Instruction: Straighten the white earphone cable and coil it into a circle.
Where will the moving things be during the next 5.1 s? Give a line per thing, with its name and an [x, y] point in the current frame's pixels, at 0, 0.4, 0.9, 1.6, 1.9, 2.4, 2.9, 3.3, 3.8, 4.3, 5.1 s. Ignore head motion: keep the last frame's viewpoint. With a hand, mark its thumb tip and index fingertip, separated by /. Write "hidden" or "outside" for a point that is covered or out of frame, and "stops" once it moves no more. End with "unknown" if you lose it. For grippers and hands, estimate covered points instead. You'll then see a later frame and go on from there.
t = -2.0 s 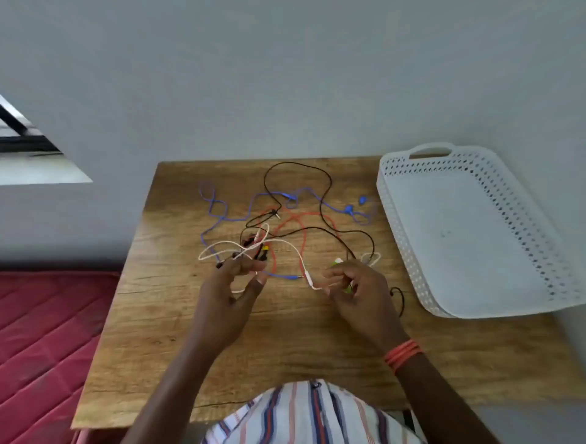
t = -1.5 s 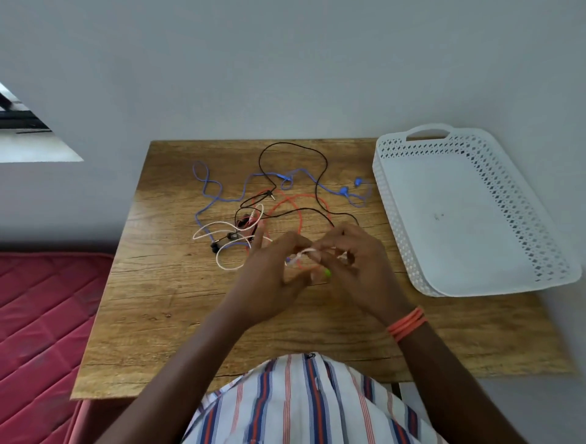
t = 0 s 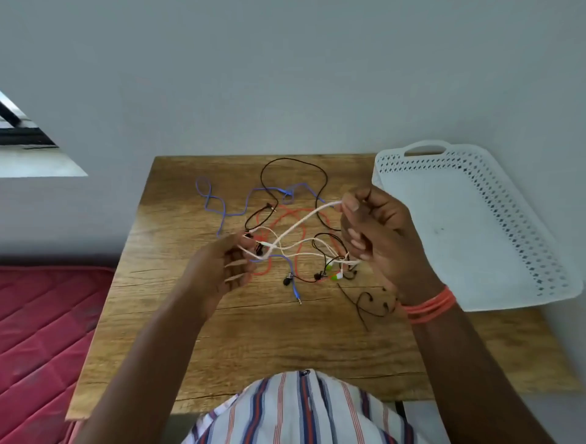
white earphones with green tips: [293, 242] [294, 247] [275, 226] [287, 248] [282, 256] [303, 264] [294, 267] [334, 267] [307, 267] [371, 265] [377, 251]
left hand: [243, 236]/[256, 246] [278, 192]/[300, 216] [144, 158]/[159, 169] [252, 193]/[266, 212] [237, 213]/[248, 217] [312, 252]/[309, 261] [287, 233]/[288, 242] [335, 305]/[315, 324] [294, 228]/[301, 245] [375, 320]/[356, 347] [353, 297]/[356, 317]
right hand: [342, 200]/[342, 213] [297, 202]/[301, 214] [335, 212]/[337, 219] [318, 222]/[315, 242] [333, 227]/[325, 247] [315, 240]/[311, 252] [310, 258]/[293, 260] [343, 230]/[329, 220] [325, 259]/[314, 267] [386, 225]/[375, 223] [408, 210]/[403, 203]

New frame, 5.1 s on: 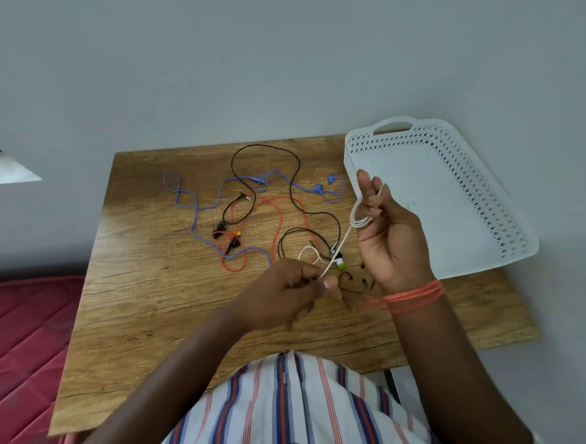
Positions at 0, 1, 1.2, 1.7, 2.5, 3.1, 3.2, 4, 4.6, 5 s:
white earphones with green tips: [350, 231] [314, 202] [333, 165] [300, 173] [319, 163] [300, 200] [296, 209] [293, 252] [272, 258] [284, 208]
left hand: [330, 278]/[335, 297] [298, 190]/[308, 211] [313, 205]/[322, 224] [296, 170]/[274, 179] [298, 196]/[311, 201] [308, 218]/[308, 213] [301, 216]/[297, 210] [290, 252]/[290, 238] [268, 237]/[268, 255] [275, 196]/[276, 198]
right hand: [377, 188]/[372, 181] [333, 175]/[314, 175] [358, 121]/[340, 109] [301, 157]/[287, 183] [343, 141]/[330, 128] [298, 191]/[301, 210] [298, 203]/[298, 222] [289, 239]/[285, 263] [267, 224]/[267, 235] [283, 190]/[275, 191]

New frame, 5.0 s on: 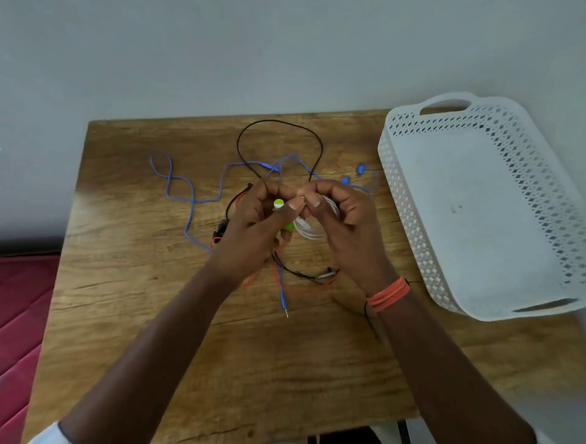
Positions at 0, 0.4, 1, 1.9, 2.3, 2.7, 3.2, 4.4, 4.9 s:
white earphones with green tips: [309, 218] [316, 204] [307, 223] [287, 246] [291, 233] [288, 246] [285, 251] [304, 256] [309, 254]
black zip tie: [359, 315] [359, 315] [359, 315] [359, 315] [359, 315] [359, 315] [359, 315] [359, 315] [373, 302]
left hand: [297, 201]/[298, 204] [307, 191]/[307, 199] [302, 213]/[302, 215] [284, 237]/[299, 243] [286, 233]/[290, 211] [285, 242]/[299, 254] [290, 237]/[292, 248] [304, 235]/[299, 257] [306, 236]/[307, 254]
right hand: [309, 194]/[299, 195] [314, 183]/[307, 184] [316, 203]/[311, 206] [295, 223]/[292, 233] [304, 217]/[295, 225] [297, 224]/[294, 230] [295, 234]/[297, 231] [338, 274]/[344, 268] [387, 316]/[383, 314]

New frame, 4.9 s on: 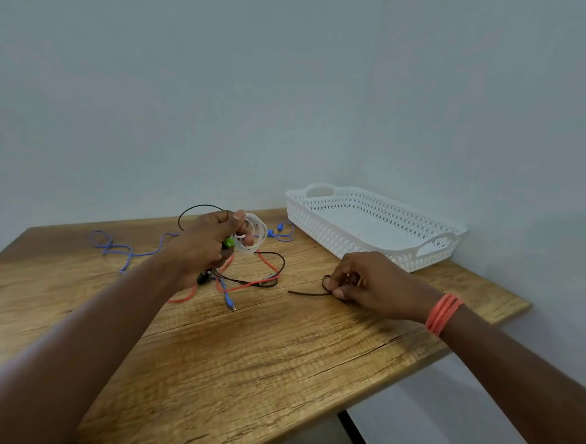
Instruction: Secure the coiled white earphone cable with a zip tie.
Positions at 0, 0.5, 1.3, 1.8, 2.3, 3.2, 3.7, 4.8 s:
white earphones with green tips: [246, 233] [237, 226] [230, 214] [228, 211] [224, 223] [222, 227] [225, 229] [234, 236]
black zip tie: [320, 294] [252, 189] [246, 193] [248, 190] [241, 196] [242, 205] [233, 217] [241, 218]
left hand: [240, 211]/[245, 234] [228, 203]/[235, 225] [225, 195]/[232, 220] [223, 187]/[235, 223] [220, 217]/[225, 233] [220, 214]/[225, 219] [226, 217]/[227, 222] [239, 220]/[239, 230]
right hand: [334, 290]/[330, 289] [253, 199]/[252, 206] [247, 201]/[241, 207] [247, 198]/[242, 202] [242, 205]/[239, 203] [232, 211]/[235, 216] [246, 209]/[245, 225] [247, 213]/[245, 226]

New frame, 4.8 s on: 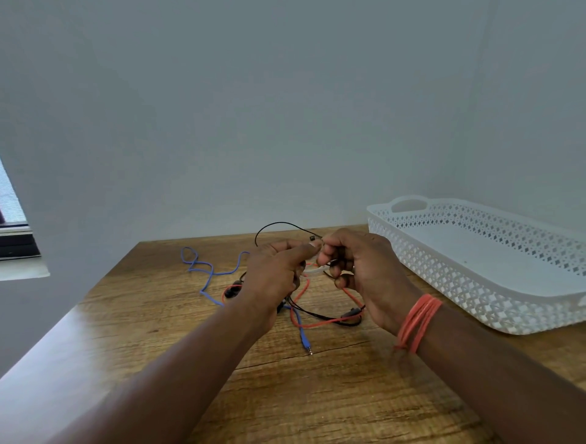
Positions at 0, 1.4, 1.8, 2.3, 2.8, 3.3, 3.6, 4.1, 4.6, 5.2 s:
white earphones with green tips: [310, 263] [301, 257] [304, 260] [305, 259] [300, 254] [298, 255] [304, 253] [304, 258] [306, 259] [297, 258]
left hand: [316, 244]/[316, 256] [318, 239]/[319, 253] [315, 243]/[315, 255] [315, 243]/[316, 257] [315, 243]/[316, 253] [318, 240]/[315, 251] [316, 238]/[322, 244] [313, 245]/[317, 247] stops

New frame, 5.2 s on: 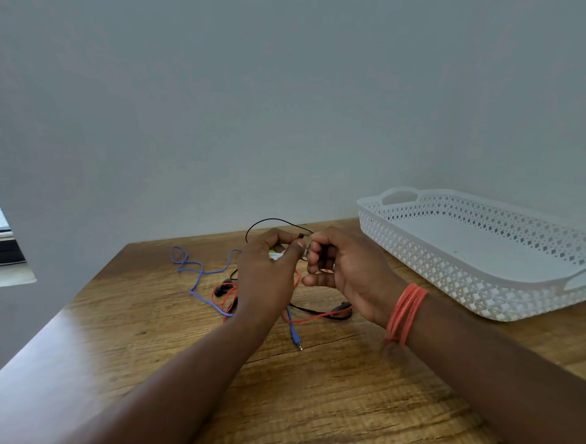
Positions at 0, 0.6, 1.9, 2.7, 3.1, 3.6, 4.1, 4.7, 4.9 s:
white earphones with green tips: [286, 254] [284, 255] [304, 255] [303, 256] [299, 256] [292, 257] [299, 261] stops
left hand: [301, 236]/[304, 241] [302, 239]/[310, 242] [301, 240]/[301, 249] [299, 244]/[300, 251] [299, 246]/[304, 248] [302, 248]/[305, 254] stops
right hand: [311, 234]/[311, 251] [308, 239]/[312, 254] [312, 229]/[310, 236] stops

